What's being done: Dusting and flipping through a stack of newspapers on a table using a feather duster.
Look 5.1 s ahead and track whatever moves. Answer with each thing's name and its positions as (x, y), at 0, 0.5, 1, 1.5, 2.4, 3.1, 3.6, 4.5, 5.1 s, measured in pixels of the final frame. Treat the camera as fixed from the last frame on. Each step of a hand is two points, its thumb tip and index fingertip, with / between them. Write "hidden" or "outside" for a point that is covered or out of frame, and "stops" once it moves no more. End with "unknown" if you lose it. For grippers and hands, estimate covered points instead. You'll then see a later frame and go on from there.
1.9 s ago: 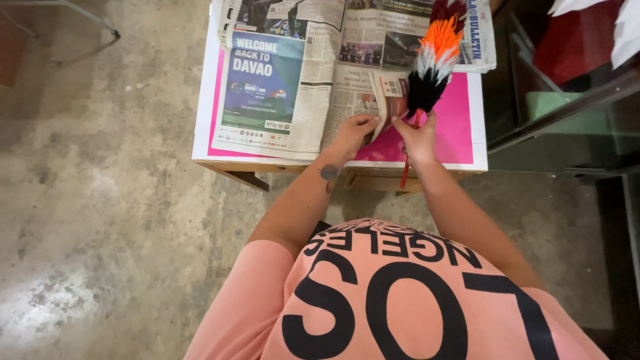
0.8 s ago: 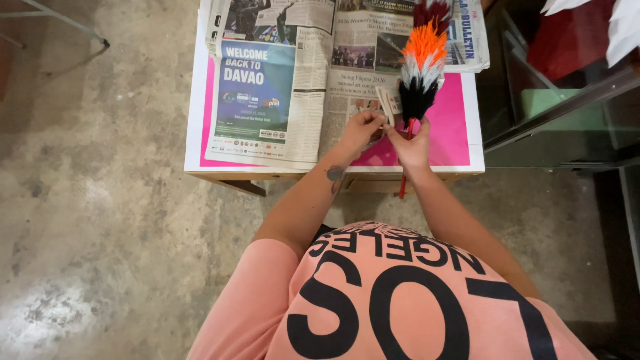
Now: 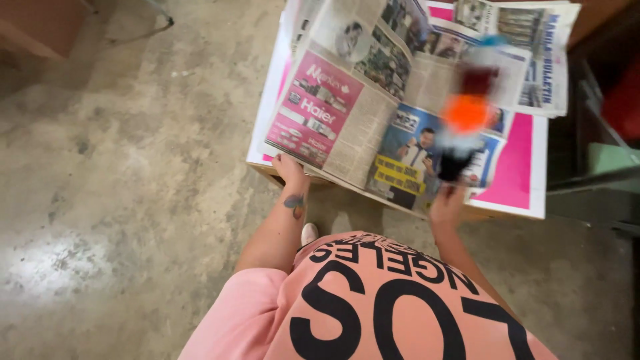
multicolored feather duster: (464, 125) (438, 119) (392, 70) (469, 103) (508, 185) (520, 175) (553, 164) (441, 122) (402, 130)
Sunday Bulletin newspaper: (395, 105) (403, 112) (410, 109) (415, 109) (412, 92) (407, 89) (410, 96) (396, 105) (391, 127)
left hand: (283, 148)/(283, 148) (283, 147)/(277, 152) (298, 150)/(279, 133) (383, 204)/(404, 182) (414, 174)/(421, 155) (459, 183)/(457, 182) (448, 143)/(440, 134) (315, 129)/(319, 125) (275, 164)/(248, 153)
right hand: (446, 183)/(460, 173) (430, 170)/(436, 163) (416, 113)/(418, 103) (463, 159)/(470, 155) (502, 242)/(504, 241) (518, 232)/(513, 234) (541, 226)/(530, 230) (447, 190)/(445, 189) (427, 181)/(428, 179)

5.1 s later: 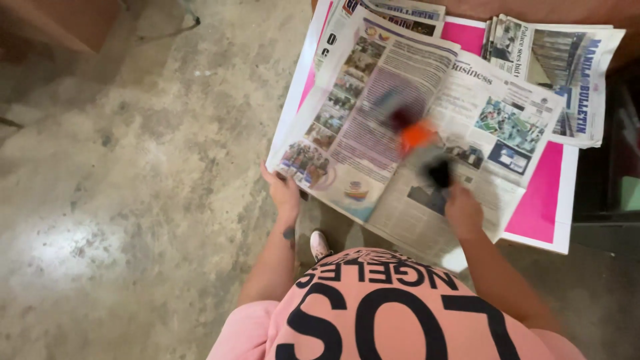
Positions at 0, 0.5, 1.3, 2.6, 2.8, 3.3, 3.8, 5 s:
multicolored feather duster: (421, 143) (385, 94) (501, 190) (561, 215) (576, 212) (553, 159) (422, 127) (403, 177)
Sunday Bulletin newspaper: (410, 140) (416, 142) (417, 125) (420, 118) (421, 121) (418, 135) (389, 138) (388, 144)
left hand: (292, 175)/(266, 164) (351, 228)/(369, 207) (374, 207)/(391, 185) (471, 206)/(471, 204) (478, 196)/(470, 188) (428, 155)/(424, 149) (321, 158)/(315, 155) (282, 187)/(274, 182)
right hand: (447, 196)/(447, 194) (423, 133)/(423, 128) (487, 243)/(487, 238) (544, 270)/(534, 276) (556, 269)/(546, 277) (516, 230)/(523, 220) (429, 185)/(438, 180) (408, 231)/(414, 218)

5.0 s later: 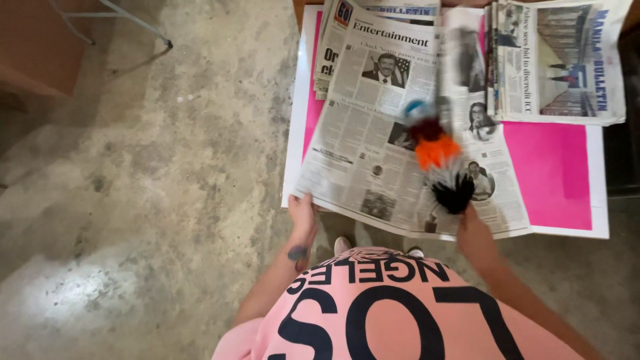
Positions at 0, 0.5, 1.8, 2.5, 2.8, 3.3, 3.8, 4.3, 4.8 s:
multicolored feather duster: (440, 162) (397, 80) (443, 105) (564, 107) (398, 198) (437, 114) (487, 126) (502, 153) (517, 161)
Sunday Bulletin newspaper: (415, 130) (429, 132) (409, 142) (408, 136) (391, 122) (374, 152) (388, 163) (392, 175) (418, 71)
left hand: (311, 192)/(302, 188) (328, 206)/(322, 204) (421, 192)/(421, 172) (416, 182)/(419, 179) (337, 199)/(312, 206) (330, 224)/(322, 225) (438, 227)/(441, 190) (393, 213)/(400, 203) (372, 84)/(373, 76)
right hand: (455, 217)/(458, 203) (413, 132)/(417, 118) (488, 161)/(484, 134) (545, 166)/(557, 148) (470, 209)/(452, 192) (475, 170)/(473, 152) (490, 183)/(499, 167) (506, 213)/(515, 196) (508, 223)/(519, 209)

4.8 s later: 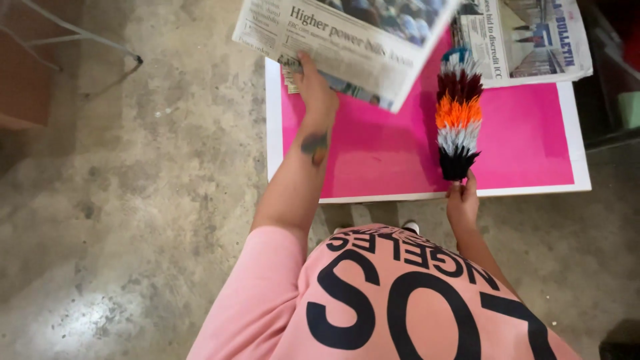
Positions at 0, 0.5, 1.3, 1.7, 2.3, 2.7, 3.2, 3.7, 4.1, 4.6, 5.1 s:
multicolored feather duster: (458, 122) (445, 93) (462, 109) stops
Sunday Bulletin newspaper: (345, 40) (336, 24) (347, 37) (341, 53) (332, 143) (344, 152) (402, 133) (374, 200) (364, 112) (346, 92) (334, 39)
stack of folded newspapers: (295, 78) (295, 78) (348, 49) (340, 62) (332, 151) (344, 159) (370, 137) (369, 171) (366, 120) (347, 101) (335, 49)
left hand: (301, 56)/(305, 50) (328, 85)/(311, 86) (303, 66)/(285, 72) (300, 92)/(284, 97) (287, 165)/(275, 178) (306, 182)/(292, 176) (309, 161)/(283, 119) (301, 140)/(280, 127) (305, 134)/(291, 141) (305, 102)/(286, 113) (296, 93)/(273, 69)
right hand: (455, 182)/(464, 168) (465, 160)/(465, 130) (404, 58)/(413, 66) (392, 89)/(406, 94) (376, 150)/(391, 155) (390, 164)/(400, 156) (413, 155)/(418, 135) (419, 158)/(419, 132) (408, 145)/(418, 126) (389, 120)/(400, 122) (381, 97)/(396, 73)

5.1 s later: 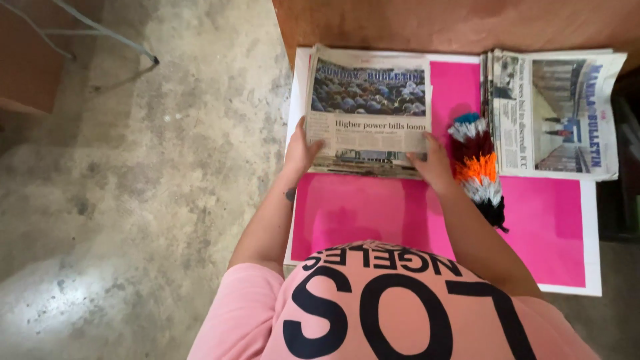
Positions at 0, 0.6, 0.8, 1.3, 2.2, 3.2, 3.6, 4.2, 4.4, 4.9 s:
multicolored feather duster: (479, 175) (479, 175) (479, 175) (479, 175) (535, 103) (631, 90) (560, 126) (451, 191) (341, 236) (445, 195)
Sunday Bulletin newspaper: (368, 104) (371, 81) (380, 124) stops
stack of folded newspapers: (368, 114) (371, 89) (379, 140) stops
Manila Bulletin newspaper: (555, 115) (555, 115) (555, 115) (555, 115) (555, 115) (553, 89) (469, 129) (388, 182) (397, 184) (397, 194)
left hand: (325, 145)/(305, 120) (325, 150)/(320, 109) (327, 147)/(330, 114) (369, 165)/(380, 144) (490, 146)/(507, 123) (516, 116)/(519, 109) (395, 164)/(394, 152) (351, 241)/(346, 236) (350, 244)/(347, 238) (338, 215)/(334, 210)
right hand: (406, 157)/(422, 136) (400, 151)/(412, 118) (396, 153)/(407, 123) (450, 183)/(465, 158) (542, 171)/(541, 158) (606, 178)/(617, 163) (552, 209)/(559, 193) (457, 273)/(454, 251) (410, 283)/(395, 260) (460, 275)/(457, 260)

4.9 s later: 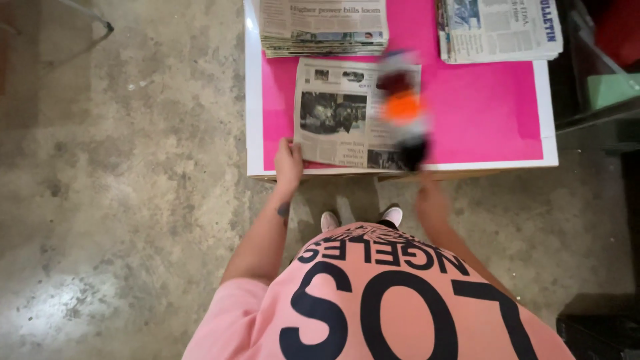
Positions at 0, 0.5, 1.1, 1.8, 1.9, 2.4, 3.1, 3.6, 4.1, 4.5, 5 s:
multicolored feather duster: (404, 114) (431, 95) (431, 81) (434, 72) (428, 67) (492, 3) (533, 44) (313, 83) (469, 104) (481, 119) (438, 47)
Manila Bulletin newspaper: (355, 115) (345, 105) (338, 107) (335, 109) (347, 105) (401, 97) (375, 95) (367, 102) (367, 113) (364, 115) (371, 109)
left hand: (298, 146)/(294, 143) (317, 129)/(315, 121) (390, 142)/(391, 130) (359, 155)/(355, 153) (367, 156)/(364, 153) (347, 123)/(348, 122) (303, 158)/(294, 153) (286, 142)/(291, 144) (284, 145)/(290, 145) (266, 146)/(273, 142) (268, 132)/(265, 130)
right hand: (421, 189)/(418, 176) (450, 166)/(450, 140) (463, 144)/(460, 121) (445, 134)/(452, 121) (428, 129)/(439, 125) (444, 91)/(459, 89) (493, 120)/(497, 120) (366, 149)/(359, 132) (455, 183)/(459, 161) (479, 193)/(485, 167) (465, 112)/(465, 108)

